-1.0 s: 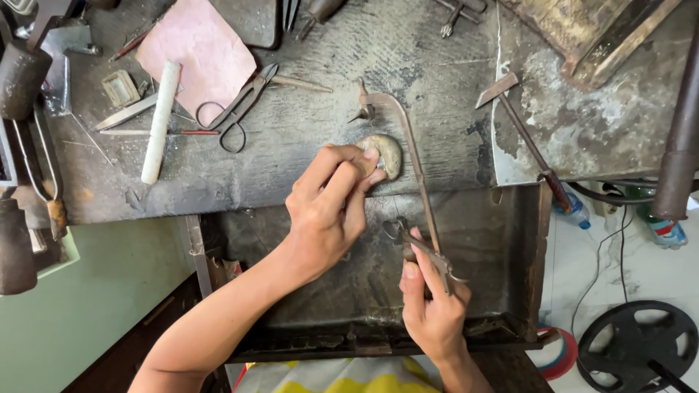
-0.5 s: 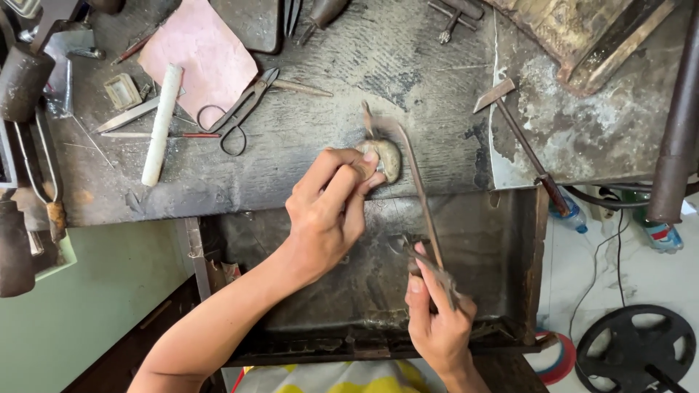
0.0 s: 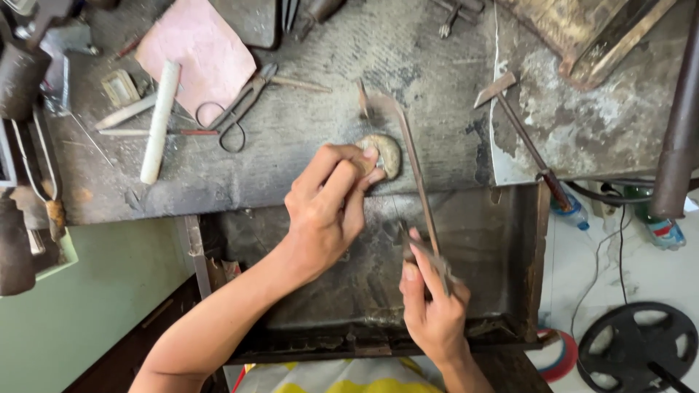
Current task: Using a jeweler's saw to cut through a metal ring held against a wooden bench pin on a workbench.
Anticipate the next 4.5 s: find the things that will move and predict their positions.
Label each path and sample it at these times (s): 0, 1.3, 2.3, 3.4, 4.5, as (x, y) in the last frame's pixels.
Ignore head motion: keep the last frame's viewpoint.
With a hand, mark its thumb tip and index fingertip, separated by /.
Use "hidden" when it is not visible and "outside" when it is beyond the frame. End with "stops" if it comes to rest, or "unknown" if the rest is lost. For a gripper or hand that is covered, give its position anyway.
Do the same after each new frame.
right hand: (410, 273)/(411, 246) (420, 282)/(418, 257) (424, 275)/(420, 250) (433, 283)/(431, 254) (434, 270)/(429, 239)

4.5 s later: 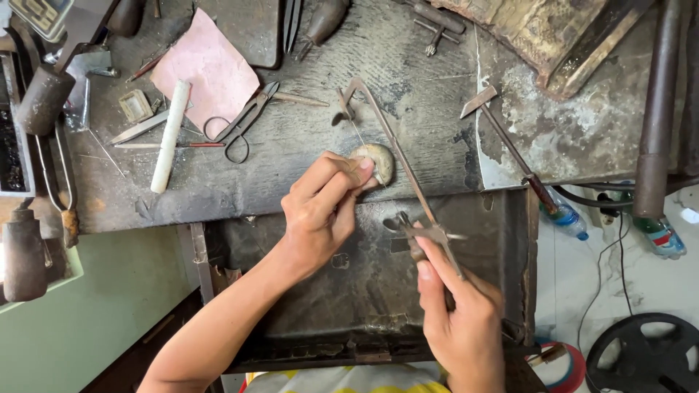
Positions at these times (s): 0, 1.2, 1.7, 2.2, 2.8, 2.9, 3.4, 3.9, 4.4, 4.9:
jeweler's saw: (416, 188) (418, 190) (425, 206) (422, 204) (421, 199) (423, 203) (420, 197) (417, 206) (490, 206) (473, 192)
silver metal ring: hidden hidden hidden (371, 171) (370, 171) (371, 171) (371, 172) (371, 171) (371, 169) (338, 158)
left hand: (364, 173)/(368, 177) (364, 172)/(367, 173) (365, 174)/(365, 176) (368, 172)/(364, 179) (367, 172)/(365, 177) (369, 172)/(364, 179) (367, 172)/(365, 177) (365, 172)/(365, 179) (369, 176)/(367, 171) (334, 173)/(329, 150)
right hand: (427, 270)/(422, 241) (420, 276)/(417, 250) (427, 293)/(424, 268) (425, 290)/(423, 262) (429, 284)/(427, 259) (436, 294)/(434, 265) (431, 286)/(428, 256) (437, 292)/(434, 269) (454, 294)/(452, 274) (435, 264)/(449, 246)

